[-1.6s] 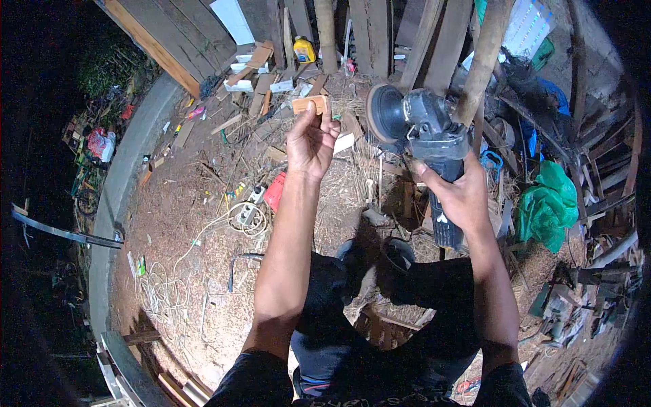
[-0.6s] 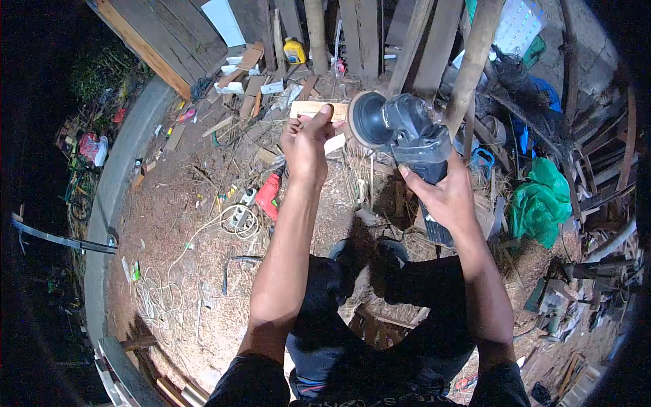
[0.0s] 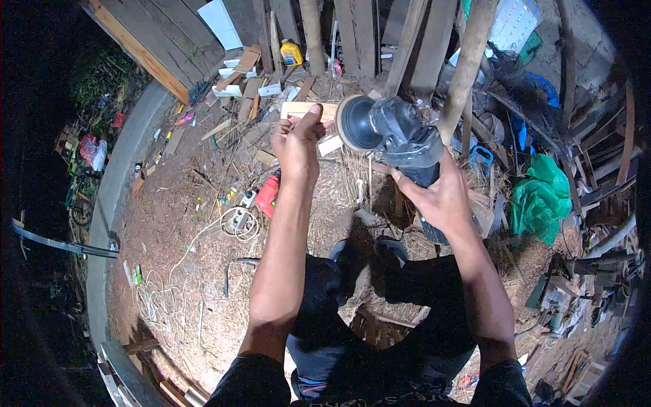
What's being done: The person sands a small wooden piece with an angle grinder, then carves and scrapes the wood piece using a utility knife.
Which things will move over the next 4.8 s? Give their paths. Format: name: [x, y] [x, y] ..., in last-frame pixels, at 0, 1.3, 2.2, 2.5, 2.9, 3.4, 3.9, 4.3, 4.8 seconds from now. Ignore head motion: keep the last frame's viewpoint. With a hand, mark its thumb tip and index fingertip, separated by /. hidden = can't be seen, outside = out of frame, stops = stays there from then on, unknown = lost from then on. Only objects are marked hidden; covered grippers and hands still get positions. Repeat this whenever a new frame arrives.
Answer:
small wooden piece: [309, 111] [326, 110] [344, 111] [347, 115] [338, 115] [334, 119] [326, 126] [329, 128] [322, 131]
angle grinder with sanding disc: [413, 152] [430, 143] [429, 143] [429, 144] [429, 145] [424, 148] stops
left hand: [313, 108]/[311, 112] [313, 110]/[324, 109] [347, 121]/[349, 121] [351, 126]/[353, 122] [345, 125]/[345, 118] [346, 125]/[350, 120] [338, 134]/[337, 132] [336, 135]/[337, 126] [328, 134]/[330, 128]
right hand: [402, 175]/[418, 145] [416, 161]/[432, 139] [417, 161]/[434, 136] [414, 163]/[432, 137] [418, 163]/[432, 137] [412, 169]/[424, 140] [413, 169]/[427, 139] [409, 175]/[421, 143] [414, 172]/[427, 141]

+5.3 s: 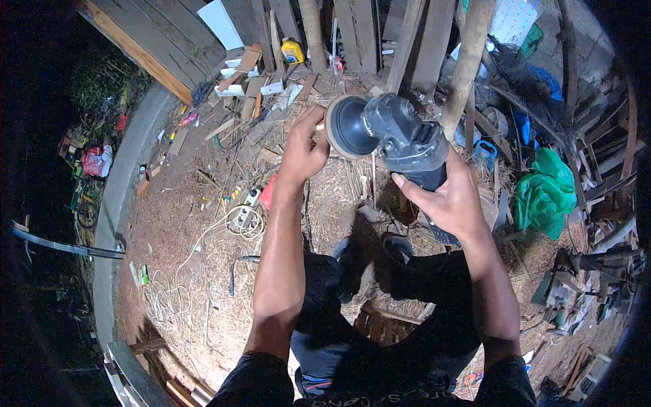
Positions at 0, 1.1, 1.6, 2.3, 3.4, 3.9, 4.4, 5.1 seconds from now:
small wooden piece: [320, 126] [331, 117] [335, 126] [319, 105] [348, 112] [351, 113] [349, 127] [346, 126]
angle grinder with sanding disc: [415, 153] [430, 141] [432, 143] [443, 143] [431, 136] stops
left hand: [327, 131]/[329, 121] [337, 122]/[339, 117] [334, 133]/[337, 120] [310, 104]/[324, 97] [348, 120]/[346, 103] [349, 121]/[348, 106] [341, 126]/[347, 119] [339, 129]/[343, 123]
right hand: [404, 180]/[415, 141] [414, 165]/[427, 133] [416, 165]/[428, 135] [427, 159]/[441, 135] [419, 159]/[440, 136] [426, 158]/[444, 133] [420, 162]/[445, 139] [419, 164]/[441, 136]

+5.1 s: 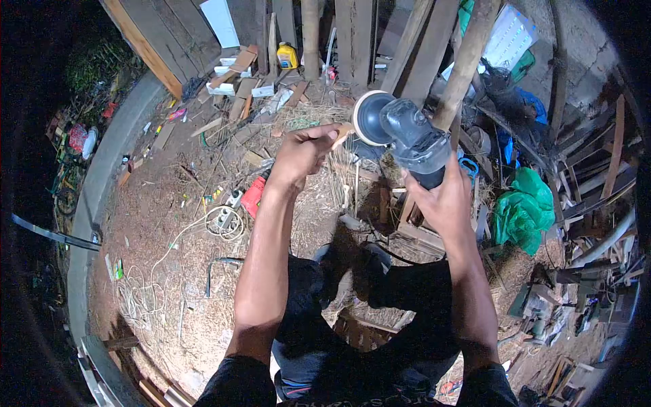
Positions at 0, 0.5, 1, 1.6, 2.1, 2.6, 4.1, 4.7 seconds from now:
small wooden piece: [343, 133] [340, 140] [322, 121] [317, 117] [317, 112] [311, 114] [308, 109] [306, 108]
angle grinder with sanding disc: [422, 153] [418, 154] [429, 149] [425, 154] [414, 163] stops
left hand: [336, 135]/[340, 130] [335, 133]/[342, 132] [321, 125]/[327, 124] [312, 115]/[315, 114] [313, 113]/[315, 107] [308, 113]/[308, 102] [305, 109]/[307, 103] [301, 108]/[303, 99]
right hand: [410, 174]/[432, 150] [408, 173]/[430, 151] [413, 167]/[438, 145] [409, 170]/[425, 146] [399, 181]/[408, 154] stops

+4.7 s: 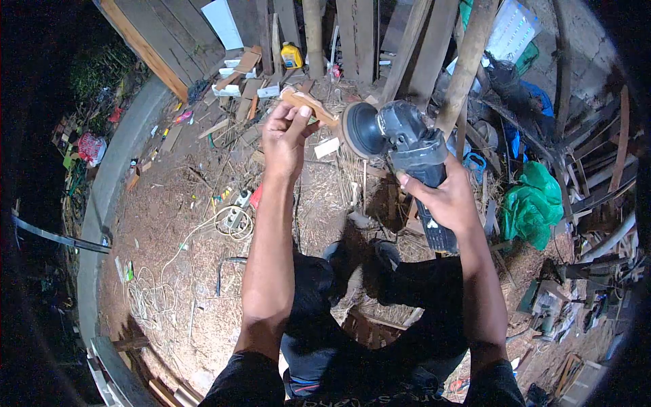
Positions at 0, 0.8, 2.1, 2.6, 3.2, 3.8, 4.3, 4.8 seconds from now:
small wooden piece: [309, 107] [343, 134] [345, 141] [340, 146] [337, 123] [321, 122] [334, 114] [360, 118]
angle grinder with sanding disc: [418, 156] [438, 145] [434, 145] [436, 144] [447, 143] [441, 145] [438, 144] [435, 143]
left hand: [304, 107]/[305, 98] [343, 130]/[343, 105] [345, 137]/[349, 111] [342, 142]/[348, 118] [338, 124]/[334, 109] [318, 113]/[319, 106] [330, 118]/[339, 112] [357, 126]/[358, 130]
right hand: [403, 179]/[413, 152] [419, 163]/[435, 137] [416, 165]/[435, 139] [419, 163]/[436, 138] [429, 157]/[445, 136] [424, 158]/[440, 137] stops

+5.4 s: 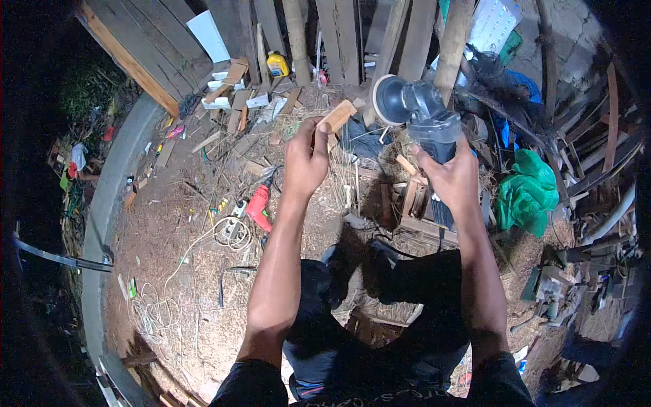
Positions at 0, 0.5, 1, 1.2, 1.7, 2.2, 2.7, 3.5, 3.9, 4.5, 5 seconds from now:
small wooden piece: [337, 118] [338, 119] [341, 118] [342, 115] [339, 113] [324, 115] [355, 224] [362, 236] [364, 240] [366, 249] [334, 209]
angle grinder with sanding disc: [434, 132] [413, 141] [433, 131] [435, 133] [422, 136] [438, 127] [426, 144] [421, 151] [422, 153] [423, 155] [420, 145]
left hand: [324, 124]/[325, 123] [332, 132]/[331, 121] [327, 132]/[330, 121] [327, 129]/[333, 123] [332, 129]/[333, 122] [298, 122]/[316, 124] [371, 167]/[370, 180] [407, 220]/[386, 202] [413, 221]/[387, 198] [413, 221]/[387, 205] [358, 167]/[349, 165]
right hand: [418, 149]/[437, 130] [403, 161]/[423, 138] [419, 149]/[439, 129] [419, 151]/[439, 129] [408, 156]/[429, 132] [419, 137]/[435, 126] [421, 117]/[422, 123] [413, 126]/[414, 133] [415, 126]/[414, 133] [412, 132]/[413, 136] [415, 122]/[413, 126]

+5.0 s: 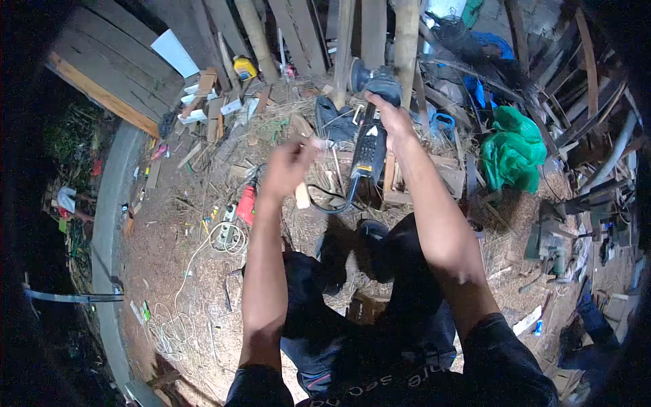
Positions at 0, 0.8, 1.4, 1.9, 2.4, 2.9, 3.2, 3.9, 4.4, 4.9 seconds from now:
small wooden piece: [302, 193] hidden hidden hidden hidden hidden hidden [410, 138] [415, 128] [422, 125]
angle grinder with sanding disc: [374, 115] [312, 104] [280, 121] [277, 144] [275, 159] [280, 164] stops
left hand: [317, 149]/[309, 148] [305, 149]/[306, 151] [289, 164]/[279, 169] [284, 174]/[277, 175] [285, 175]/[283, 174] [268, 168]/[267, 171] [265, 129]/[269, 132] [401, 132]/[403, 142] [415, 136]/[417, 136] [427, 126]/[425, 125]
right hand: [367, 94]/[368, 99] [308, 93]/[305, 98] [270, 117]/[278, 118] [269, 145]/[279, 143] [267, 160]/[277, 158] [279, 153]/[290, 148] [301, 140]/[305, 136] [423, 133]/[419, 134] [445, 144]/[447, 148] [437, 182]/[440, 169]

